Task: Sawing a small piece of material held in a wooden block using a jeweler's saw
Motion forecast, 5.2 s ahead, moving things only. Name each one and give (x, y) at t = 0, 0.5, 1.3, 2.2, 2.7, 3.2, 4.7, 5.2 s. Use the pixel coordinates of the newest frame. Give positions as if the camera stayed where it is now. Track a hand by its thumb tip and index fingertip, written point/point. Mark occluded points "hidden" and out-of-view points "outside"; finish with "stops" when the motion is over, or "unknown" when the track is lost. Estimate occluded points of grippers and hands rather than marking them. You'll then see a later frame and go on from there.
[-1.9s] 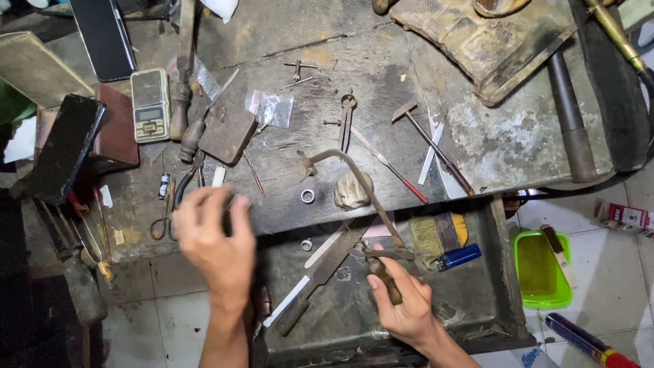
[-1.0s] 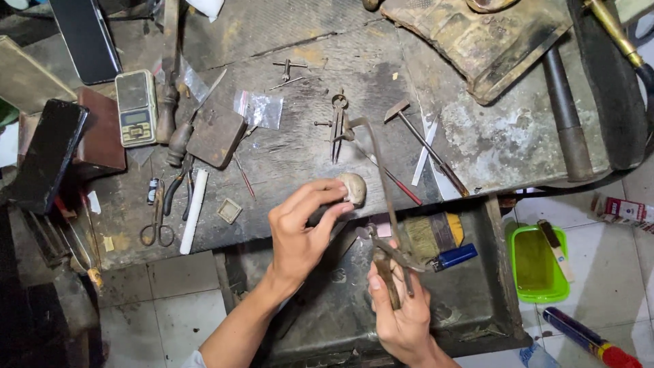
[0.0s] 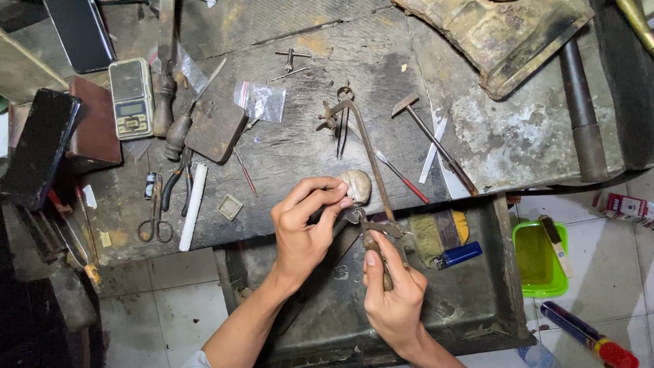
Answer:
jeweler's saw with wooden handle: (383, 194) (390, 224) (390, 210) (391, 216) (394, 224) (397, 232) (390, 218) (395, 228)
right hand: (372, 256)/(371, 234) (376, 289)/(380, 270) (370, 277)/(376, 252) (364, 344)/(368, 317) unknown

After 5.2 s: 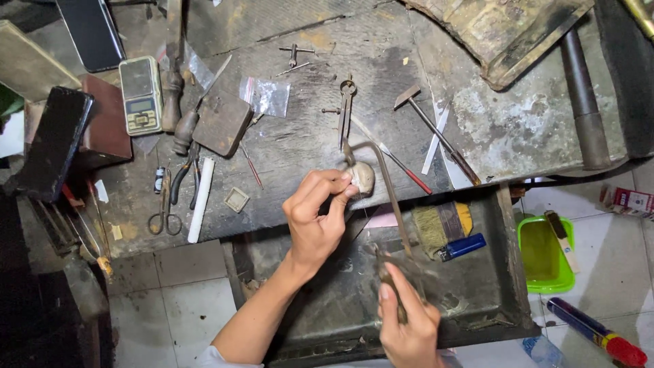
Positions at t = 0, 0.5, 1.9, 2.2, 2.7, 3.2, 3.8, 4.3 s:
jeweler's saw with wooden handle: (399, 219) (402, 221) (395, 204) (400, 218) (395, 205) (396, 207) (402, 218) (425, 208)
right hand: (386, 287)/(391, 264) (390, 288)/(394, 267) (384, 273)/(386, 250) (388, 284)/(392, 260) (383, 275)/(386, 251) (383, 277)/(384, 252) (389, 283)/(392, 258) (402, 281)/(407, 261)

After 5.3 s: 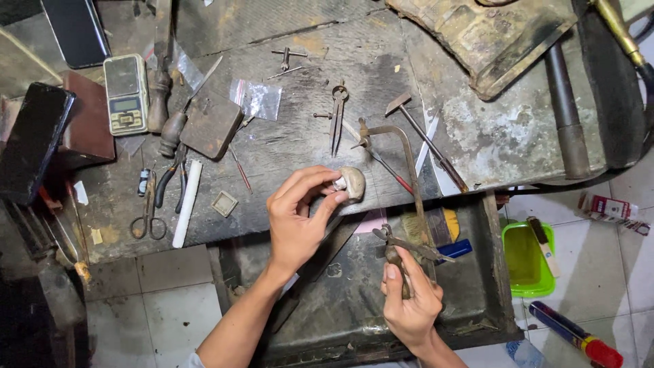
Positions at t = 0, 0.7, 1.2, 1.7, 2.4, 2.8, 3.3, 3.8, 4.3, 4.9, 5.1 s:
jeweler's saw with wooden handle: (419, 208) (426, 203) (424, 203) (406, 212) (399, 211) (367, 231) (344, 249) (337, 259) (347, 247) (397, 220) (402, 213)
small silver ring: (339, 184) (322, 175) (297, 185) (297, 186) (297, 186) (297, 186) (297, 186) (297, 186) (297, 186) (297, 186) (307, 184)
white wax candle stick: (187, 204) (187, 204) (187, 204) (187, 204) (194, 204) (222, 221) (305, 255) (309, 256) (198, 211) (193, 199) (193, 199)
left hand: (344, 191)/(339, 176) (324, 185)/(318, 166) (299, 193)/(292, 174) (259, 203)/(248, 185) (195, 225)/(178, 208) (222, 256)/(222, 238) (293, 282)/(305, 267) (298, 283)/(309, 268) (199, 231)/(197, 220) (296, 216)/(293, 191) (313, 190)/(312, 178)
right hand: (393, 268)/(399, 250) (396, 266)/(401, 247) (394, 269)/(401, 249) (384, 274)/(393, 258) (381, 276)/(390, 257) (370, 293)/(378, 277) (360, 299)/(361, 281) (358, 301)/(357, 281) (364, 295)/(367, 277) (379, 284)/(387, 265) (382, 282)/(390, 264)

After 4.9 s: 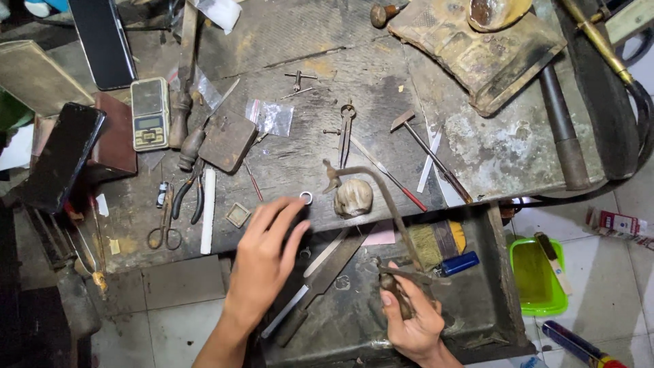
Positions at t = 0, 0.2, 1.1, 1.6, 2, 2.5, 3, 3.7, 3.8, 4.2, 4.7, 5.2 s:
jeweler's saw with wooden handle: (403, 231) (406, 224) (382, 206) (380, 203) (386, 220) (388, 224) (400, 233) (383, 215) (387, 230) (386, 234) (390, 237) (409, 234)
small silver ring: (306, 197) (316, 196) (345, 200) stops
left hand: (306, 224)/(304, 201) (322, 200)/(322, 188) (349, 199)/(348, 199) stops
right hand: (386, 294)/(393, 275) (389, 293)/(397, 274) (379, 269)/(378, 248) (372, 263)/(372, 243) (377, 290)/(380, 267) (384, 296)/(385, 271) (391, 309)/(392, 285) (373, 280)/(374, 255) (380, 300)/(382, 277) (376, 298)/(377, 278) (374, 302)/(377, 282) (383, 299)/(388, 281)

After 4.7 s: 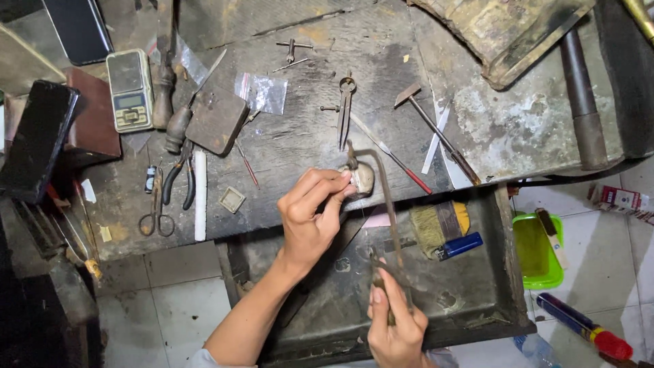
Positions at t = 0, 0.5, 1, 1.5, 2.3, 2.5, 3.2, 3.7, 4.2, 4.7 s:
jeweler's saw with wooden handle: (392, 223) (412, 219) (388, 189) (390, 210) (394, 208) (393, 205) (396, 220) (399, 220) (391, 207) (387, 197)
right hand: (376, 289)/(379, 269) (386, 286)/(390, 267) (374, 250)/(375, 225) (378, 277)/(380, 254) (386, 283)/(388, 257) (387, 279)/(390, 252) (391, 294)/(393, 269) (391, 291)/(392, 269) (382, 275)/(385, 250) (379, 270)/(381, 244)

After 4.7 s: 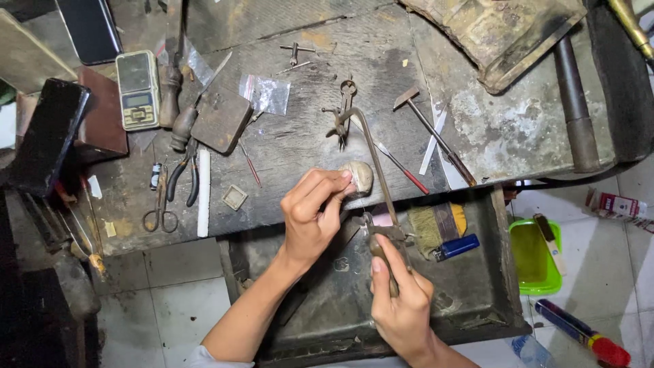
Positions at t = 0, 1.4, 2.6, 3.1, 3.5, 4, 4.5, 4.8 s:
jeweler's saw with wooden handle: (386, 196) (392, 219) (389, 218) (393, 219) (393, 220) (401, 222) (388, 193) (385, 191)
right hand: (378, 267)/(380, 242) (380, 289)/(385, 264) (375, 286)/(379, 263) (376, 286)/(380, 264) (374, 288)/(380, 265) (381, 289)/(387, 268) (375, 253)/(378, 226) (372, 255)/(376, 229)

